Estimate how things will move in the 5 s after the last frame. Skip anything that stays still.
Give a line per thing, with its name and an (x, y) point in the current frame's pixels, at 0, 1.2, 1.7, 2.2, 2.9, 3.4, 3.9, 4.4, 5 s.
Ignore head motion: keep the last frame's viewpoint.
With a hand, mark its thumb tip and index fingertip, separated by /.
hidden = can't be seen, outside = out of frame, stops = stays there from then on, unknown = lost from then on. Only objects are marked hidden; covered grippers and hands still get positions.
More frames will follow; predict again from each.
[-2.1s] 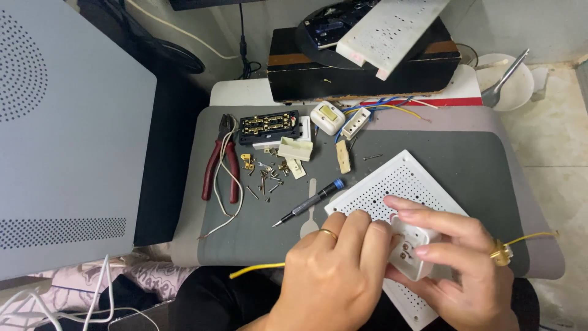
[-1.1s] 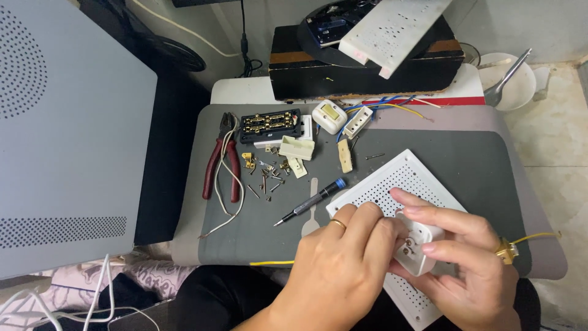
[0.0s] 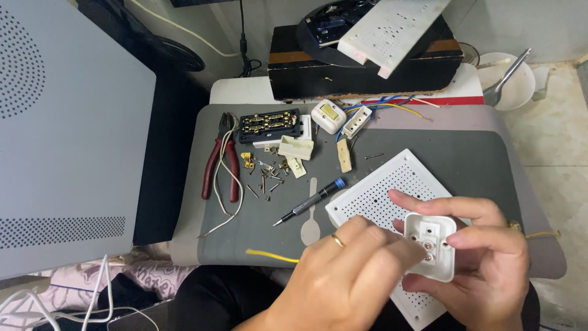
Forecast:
white square switch housing: (429, 246) (432, 227) (422, 237) (415, 242) (417, 243) (419, 236) (431, 230) (433, 233) (439, 229)
short yellow wire: (293, 260) hidden hidden (357, 297) (370, 298) (371, 273) (372, 254) (371, 240) (384, 230)
black screwdriver with blue cap: (311, 201) (311, 201) (311, 201) (311, 201) (311, 201) (311, 201) (328, 192) (364, 218) (399, 243)
left hand: (399, 256)/(414, 246) (408, 245)/(420, 236) (392, 235)/(392, 234) (400, 246)/(407, 235) (407, 251)/(406, 239) (393, 248)/(402, 231) (295, 209)/(310, 202) (366, 231)/(306, 167) (394, 256)/(364, 237)
right hand: (410, 290)/(455, 244) (420, 242)/(410, 193) (396, 244)/(389, 206) (395, 252)/(382, 211) (403, 261)/(383, 214) (397, 244)/(388, 214) (408, 232)/(400, 216) (406, 233)/(412, 209) (415, 240)/(416, 207)

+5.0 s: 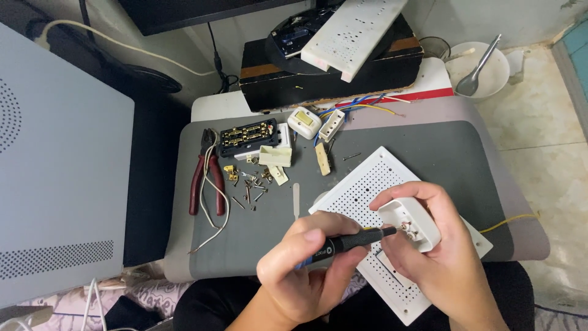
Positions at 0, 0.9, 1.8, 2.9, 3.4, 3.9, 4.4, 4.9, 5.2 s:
white square switch housing: (410, 223) (422, 211) (408, 214) (418, 211) (418, 208) (419, 212) (421, 211) (417, 223) (417, 228)
short yellow wire: (360, 229) (378, 213) (370, 220) (371, 217) (367, 216) (368, 219) (369, 224) (362, 270) (371, 277)
black screwdriver with blue cap: (351, 242) (377, 223) (376, 228) (378, 227) (360, 234) (360, 244) (373, 231) (312, 242) (315, 247)
left hand: (357, 255)/(317, 240) (354, 242)/(361, 222) (355, 250)/(361, 228) (360, 247)/(368, 226) (362, 257)/(384, 233) (368, 266)/(386, 247) (349, 262)/(373, 239) (286, 235)/(268, 219) (296, 236)/(283, 223)
right hand: (390, 236)/(386, 203) (406, 223)/(402, 192) (401, 230)/(385, 195) (403, 227)/(395, 192) (408, 224)/(396, 191) (407, 220)/(398, 191) (407, 226)/(401, 192) (411, 227)/(395, 206) (409, 219)/(391, 211)

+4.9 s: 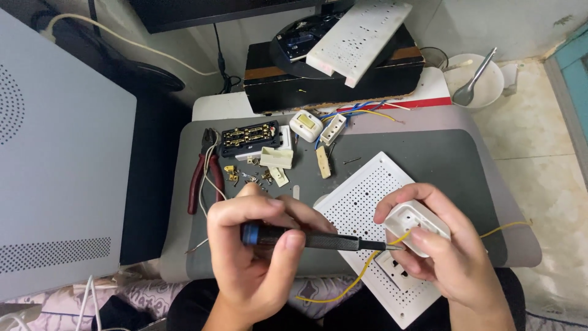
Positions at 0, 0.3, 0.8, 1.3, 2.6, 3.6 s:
white square switch housing: (416, 227) (416, 232) (414, 242) (409, 246) (422, 216) (458, 193)
short yellow wire: (362, 272) (371, 279) (387, 290) (371, 297) (350, 234) (390, 231)
left hand: (294, 233)/(277, 218) (304, 235)/(292, 222) (362, 253)/(386, 247) (389, 252)/(391, 235) (272, 179)/(274, 180) (323, 163)/(335, 154)
right hand: (411, 230)/(395, 210) (409, 222)/(391, 214) (433, 225)/(386, 221) (417, 223)/(381, 222) (447, 222)/(422, 185) (481, 191)/(443, 169)

